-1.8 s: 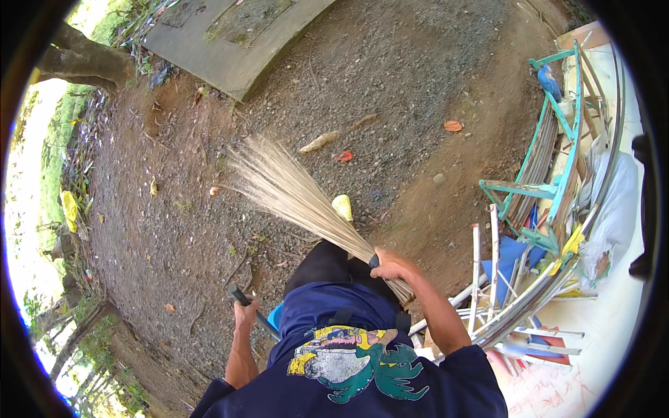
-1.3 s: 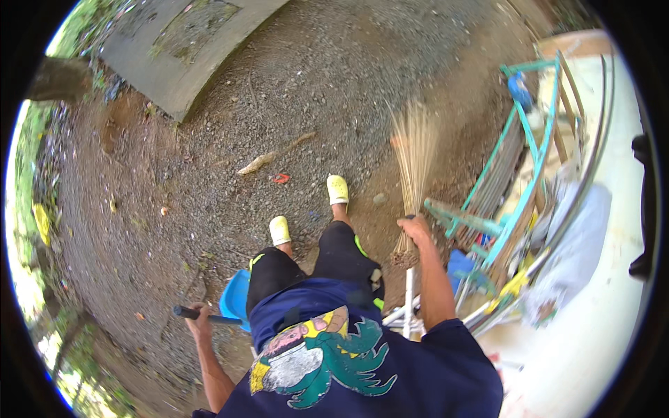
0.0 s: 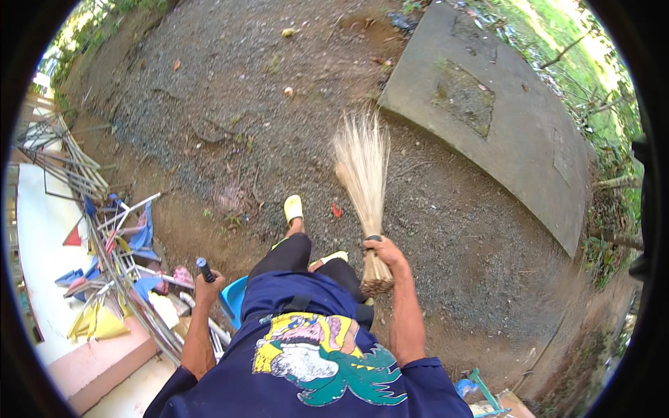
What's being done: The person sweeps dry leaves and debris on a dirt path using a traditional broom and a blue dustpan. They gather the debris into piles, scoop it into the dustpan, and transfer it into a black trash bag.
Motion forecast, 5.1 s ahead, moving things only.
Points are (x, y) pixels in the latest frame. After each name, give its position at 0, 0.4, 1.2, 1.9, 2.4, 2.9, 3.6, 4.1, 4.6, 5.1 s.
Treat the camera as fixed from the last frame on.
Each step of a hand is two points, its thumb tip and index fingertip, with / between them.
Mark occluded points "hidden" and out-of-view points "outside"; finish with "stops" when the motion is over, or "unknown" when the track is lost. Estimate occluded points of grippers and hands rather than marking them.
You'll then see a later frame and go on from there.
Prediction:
straw stick broom: (368, 199) (382, 246) (327, 178) (315, 115) (264, 82) (204, 81) (144, 158) (136, 145) (137, 141) (158, 76)
blue long-handled dustpan: (234, 300) (233, 285) (223, 257) (210, 222) (206, 207) (194, 208) (166, 213) (181, 219) (165, 213) (160, 210)
broad orange leaf: (341, 172) (329, 141) (329, 141) (329, 141) (236, 76) (240, 71) stops
small red-orange leaf: (337, 210) (337, 210) (321, 168) (260, 112) (260, 112) (199, 27) (216, 27) stops
left hand: (220, 279)/(220, 279) (225, 268)/(226, 269) (215, 250)/(214, 254) (199, 221)/(200, 224) (196, 202)/(198, 206) (185, 209)/(186, 212) (162, 221)/(163, 224) (175, 232)/(176, 234) (158, 226)/(159, 229) (152, 214)/(154, 217)
right hand: (364, 243)/(366, 243) (384, 282)/(387, 285) (339, 200)/(348, 203) (314, 122)/(313, 131) (277, 89)/(280, 99) (217, 85)/(222, 88) (151, 146)/(155, 149) (139, 144)/(141, 149) (140, 149)/(142, 153) (162, 85)/(166, 89)

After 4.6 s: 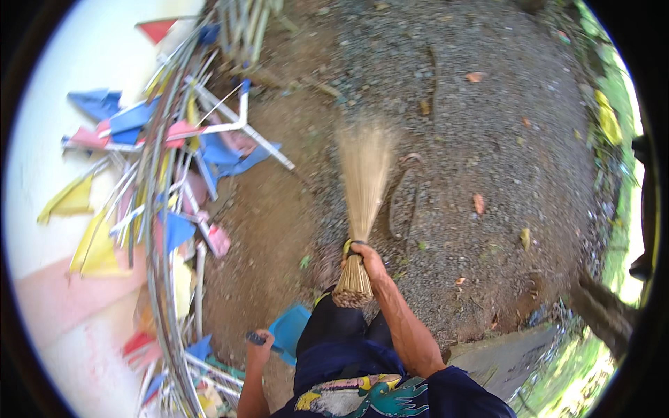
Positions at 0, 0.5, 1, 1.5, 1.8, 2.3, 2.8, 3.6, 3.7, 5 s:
straw stick broom: (362, 204) (486, 203) (414, 155) (510, 129) (513, 189) (523, 255) (551, 144) (518, 279) (526, 272) (528, 334)
blue long-handled dustpan: (290, 331) (286, 313) (298, 275) (322, 237) (339, 207) (407, 91) (444, 55) (541, 144) (543, 145) (556, 233)
broad orange leaf: (479, 204) (479, 204) (479, 204) (479, 204) (479, 204) (479, 204) (492, 72) (476, 73) stops
left hand: (271, 335)/(269, 334) (272, 300)/(270, 301) (327, 272)/(327, 262) (374, 208)/(363, 210) (398, 164)/(388, 166) (436, 101)/(438, 104) (456, 57)/(456, 58) (552, 138)/(551, 139) (554, 141)/(553, 142) (563, 225)/(562, 224)
right hand: (353, 245)/(347, 249) (469, 239)/(461, 242) (426, 192)/(423, 182) (516, 178)/(510, 183) (509, 233)/(503, 237) (510, 252)/(502, 252) (538, 162)/(531, 163) (510, 277)/(504, 274) (514, 274)/(508, 271) (519, 340)/(514, 344)

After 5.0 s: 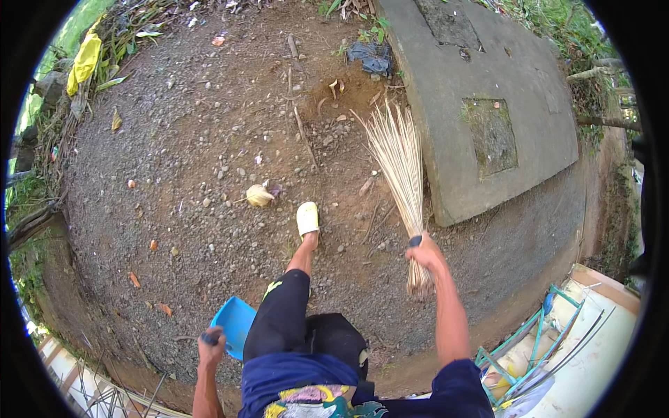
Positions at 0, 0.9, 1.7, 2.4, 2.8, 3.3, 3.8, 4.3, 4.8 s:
straw stick broom: (406, 193) (351, 178) (310, 152) (306, 159) (274, 188) (231, 202) (177, 234) (153, 194) (212, 14)
blue long-handled dustpan: (235, 326) (243, 304) (333, 348) (342, 348) (320, 345) (315, 350) (309, 350) (270, 339) (198, 269)
curled pale yellow leaf: (258, 195) (258, 195) (258, 195) (258, 195) (243, 197) (194, 268) (127, 317) (149, 290) (149, 290)
red leaf: (394, 145) (394, 145) (227, 145) (229, 145) (229, 145) (229, 145) (229, 145) (146, 210) (121, 286)
left hand: (223, 338)/(221, 331) (234, 331)/(231, 324) (322, 358)/(315, 355) (333, 358)/(328, 355) (317, 359)/(313, 357) (317, 360)/(312, 358) (311, 362)/(307, 360) (267, 356)/(263, 354) (186, 293)/(184, 291)
right hand: (409, 256)/(420, 239) (391, 234)/(386, 221) (419, 190)/(393, 158) (392, 199)/(379, 181) (292, 209)/(297, 209) (250, 238)/(257, 236) (212, 256)/(218, 248) (183, 205)/(187, 201) (223, 38)/(228, 36)

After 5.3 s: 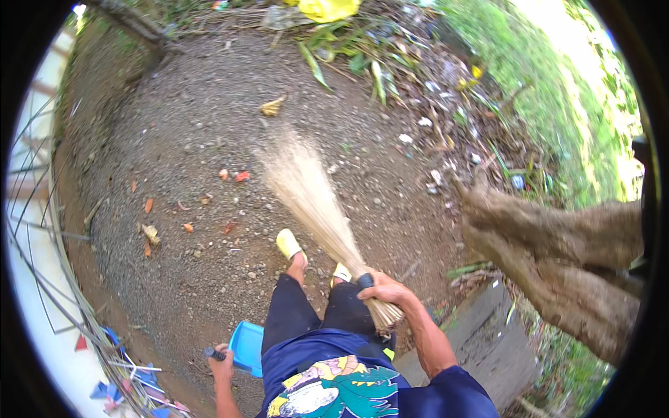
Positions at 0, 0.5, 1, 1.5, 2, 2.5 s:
straw stick broom: (326, 225) (278, 176) (254, 102) (255, 87) (223, 70) (157, 106)
blue long-handled dustpan: (248, 347) (224, 295) (204, 266) (206, 267) (223, 249) (249, 241)
pointed yellow-brown dry leaf: (272, 107) (272, 107) (272, 107) (256, 98) (117, 122) (103, 131)
left hand: (231, 352)/(227, 346) (209, 293)/(207, 289) (191, 272)/(188, 268) (188, 273)/(189, 271) (215, 262)/(212, 262) (243, 264)/(238, 266)
right hand: (360, 294)/(356, 274) (284, 213)/(286, 211) (263, 143)/(270, 139) (253, 109)/(262, 113) (234, 81)/(239, 82) (173, 111)/(177, 112)

